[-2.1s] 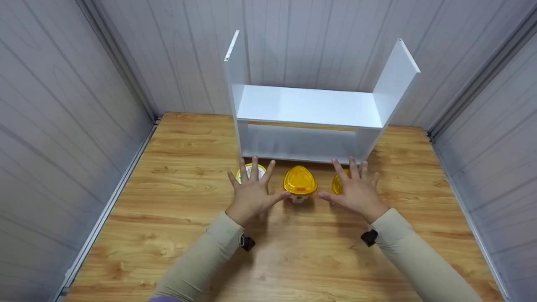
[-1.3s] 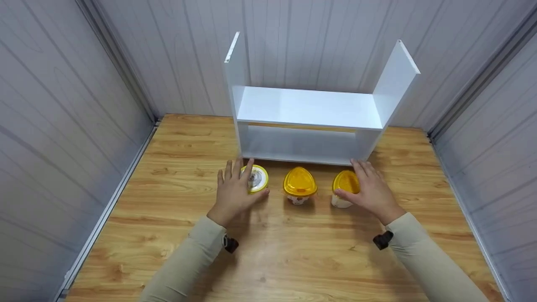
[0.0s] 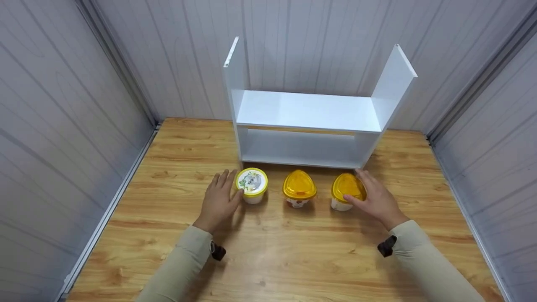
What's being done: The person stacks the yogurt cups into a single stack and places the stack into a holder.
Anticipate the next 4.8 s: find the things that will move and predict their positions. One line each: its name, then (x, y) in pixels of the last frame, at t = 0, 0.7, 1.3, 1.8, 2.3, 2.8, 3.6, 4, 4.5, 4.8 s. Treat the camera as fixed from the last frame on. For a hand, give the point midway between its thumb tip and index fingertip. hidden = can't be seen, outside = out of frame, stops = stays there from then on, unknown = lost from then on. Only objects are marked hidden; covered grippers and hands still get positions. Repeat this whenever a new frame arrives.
yogurt cup with triangular yellow lid: (347, 190) (347, 190) (347, 190) (346, 190) (346, 190) (346, 189) (346, 187) (346, 184) (345, 177) (344, 175)
right hand: (347, 181) (348, 184) (348, 186) (349, 186) (348, 186) (348, 186) (348, 182) (348, 178) (347, 172) (346, 168)

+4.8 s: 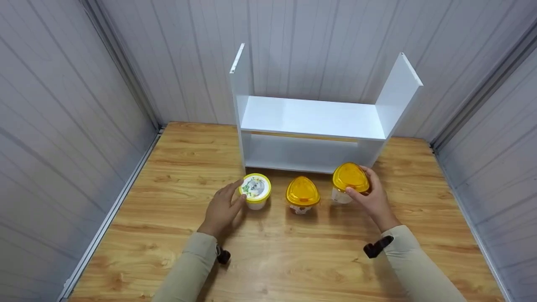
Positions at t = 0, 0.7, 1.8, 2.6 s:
yogurt cup with triangular yellow lid: (348, 182) (344, 174) (336, 162) (324, 159)
right hand: (350, 175) (346, 167) (336, 155) (324, 151)

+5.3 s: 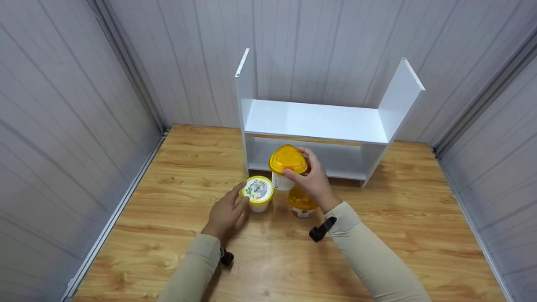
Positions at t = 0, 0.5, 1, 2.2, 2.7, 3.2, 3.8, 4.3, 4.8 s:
yogurt cup with triangular yellow lid: (287, 165) (280, 168) (274, 170) (263, 173) (260, 176) stops
right hand: (287, 158) (280, 160) (274, 162) (262, 165) (260, 167) stops

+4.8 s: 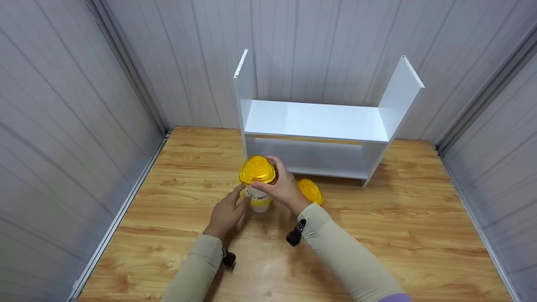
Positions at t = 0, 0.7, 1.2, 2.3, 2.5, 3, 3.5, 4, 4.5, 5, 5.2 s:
right hand: (257, 168) (289, 167) (309, 174) (311, 192) (309, 192) (308, 192) (308, 192) (308, 192) (307, 189) (306, 185) (306, 183)

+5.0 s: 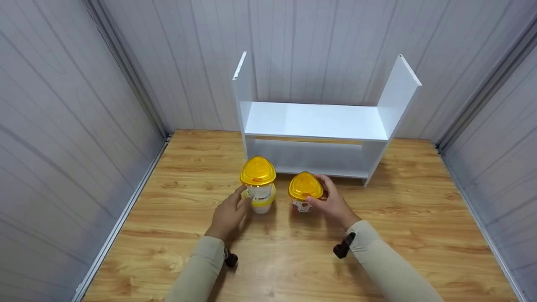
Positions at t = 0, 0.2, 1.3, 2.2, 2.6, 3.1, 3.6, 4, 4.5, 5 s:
strawberry yogurt cup with triangular yellow lid: (305, 190) (305, 189) (302, 178) (301, 168) (300, 165) (298, 162) (297, 159) (296, 155) (293, 151) (287, 147)
right hand: (307, 185) (307, 183) (303, 173) (301, 163) (300, 160) (298, 156) (297, 150) (297, 147) (294, 143) (289, 138)

